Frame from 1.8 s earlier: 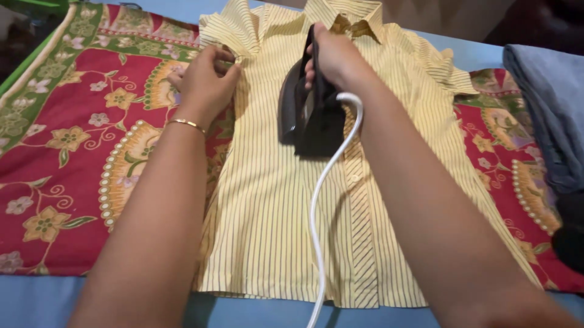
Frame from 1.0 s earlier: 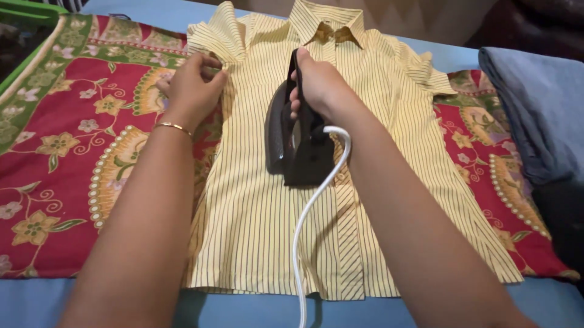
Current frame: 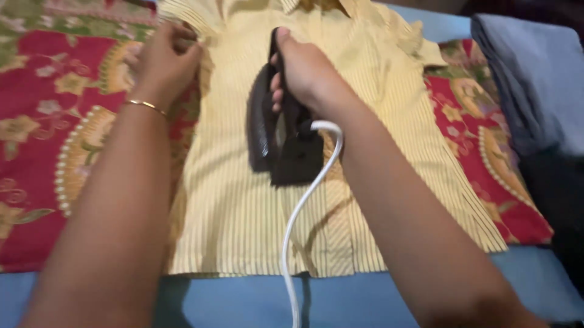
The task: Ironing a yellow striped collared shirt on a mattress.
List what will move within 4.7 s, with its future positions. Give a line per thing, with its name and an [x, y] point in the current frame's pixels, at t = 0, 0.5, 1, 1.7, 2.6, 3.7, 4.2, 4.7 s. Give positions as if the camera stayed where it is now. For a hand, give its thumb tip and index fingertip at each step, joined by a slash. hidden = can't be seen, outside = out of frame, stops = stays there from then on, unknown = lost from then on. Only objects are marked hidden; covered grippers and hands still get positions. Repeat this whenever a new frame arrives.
black clothes iron with white cord: [283, 120] [486, 111] [411, 131] [379, 103] [377, 92] [369, 80] [371, 85] [360, 56]
left hand: [201, 46]/[189, 38] [207, 44]/[196, 42] [206, 48]/[183, 38] [317, 26]/[323, 15] [325, 148]/[326, 110] [361, 241]/[386, 212] [359, 263]/[388, 230] [359, 267]/[386, 234]
right hand: [285, 27]/[275, 63] [560, 18]/[527, 48] [426, 45]/[408, 78] [385, 22]/[376, 53] [383, 12]/[374, 42] outside/[361, 33] [369, 6]/[363, 37] outside/[354, 9]

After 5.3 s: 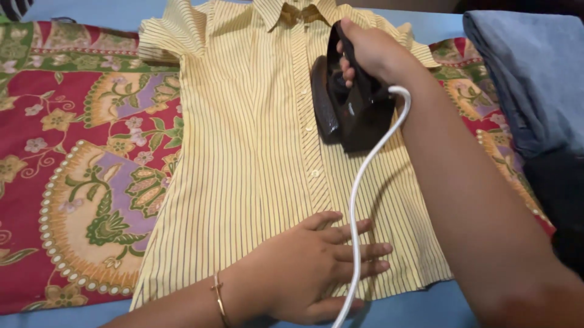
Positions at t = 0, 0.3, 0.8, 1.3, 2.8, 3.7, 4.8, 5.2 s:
black clothes iron with white cord: [350, 96] [349, 69] [354, 112] [347, 64] [346, 54] [452, 123] [394, 76] [408, 105]
left hand: [357, 309]/[383, 266] [361, 311]/[387, 268] [354, 302]/[385, 265] [363, 304]/[389, 264] [362, 307]/[390, 263] [423, 313]/[441, 261] [406, 325]/[436, 287] [406, 320]/[438, 289]
right hand: [344, 18]/[342, 49] outside/[341, 27] [349, 32]/[346, 64] outside/[338, 20] outside/[338, 10] [468, 29]/[450, 71] [391, 5]/[389, 30] [410, 22]/[403, 57]

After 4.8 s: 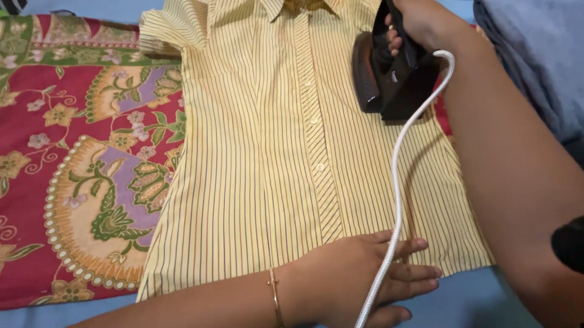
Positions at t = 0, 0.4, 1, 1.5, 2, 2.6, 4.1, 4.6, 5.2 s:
black clothes iron with white cord: [394, 68] [408, 97] [400, 73] [406, 86] [400, 72] [405, 82] [401, 72] [418, 122] [398, 71]
left hand: [402, 316]/[433, 280] [402, 311]/[434, 282] [403, 309]/[441, 286] [388, 252]/[418, 232] [389, 250]/[416, 233] [386, 248]/[416, 234] [387, 247]/[417, 230] [383, 251]/[414, 236] [387, 248]/[419, 232]
right hand: outside/[390, 21] [411, 12]/[403, 48] outside/[397, 29] [407, 10]/[402, 43] outside/[398, 30] [408, 8]/[401, 39] outside/[400, 28] [422, 40]/[412, 75] outside/[398, 28]

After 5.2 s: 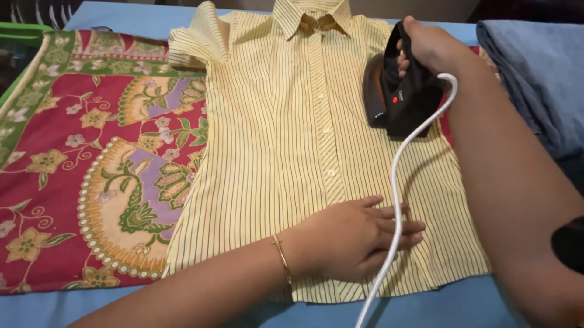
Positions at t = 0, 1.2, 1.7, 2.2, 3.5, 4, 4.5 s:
black clothes iron with white cord: [402, 87] [425, 123] [453, 135] [446, 132] [421, 104] [469, 173] [455, 118]
left hand: [391, 254]/[422, 239] [388, 255]/[422, 238] [389, 257]/[421, 240] [390, 259]/[422, 241] [389, 259]/[419, 241] [394, 264]/[425, 258] [399, 262]/[426, 259]
right hand: [408, 19]/[401, 48] [429, 48]/[423, 78] [458, 59]/[452, 98] [440, 57]/[435, 91] [420, 35]/[416, 64] [473, 91]/[461, 131] [463, 46]/[457, 74]

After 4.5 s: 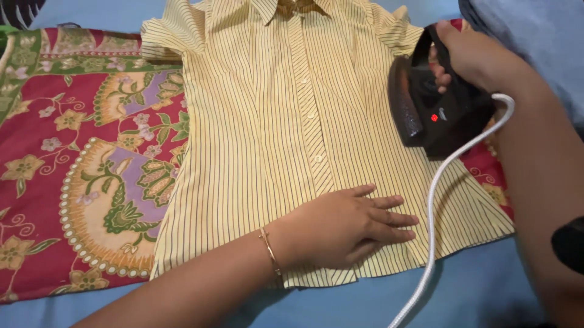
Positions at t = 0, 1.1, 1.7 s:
black clothes iron with white cord: [436, 98] [513, 83] [541, 114]
left hand: [384, 245]/[411, 239] [391, 262]/[417, 227] [207, 180]/[174, 168]
right hand: [440, 24]/[436, 53] outside/[562, 39] outside/[572, 123]

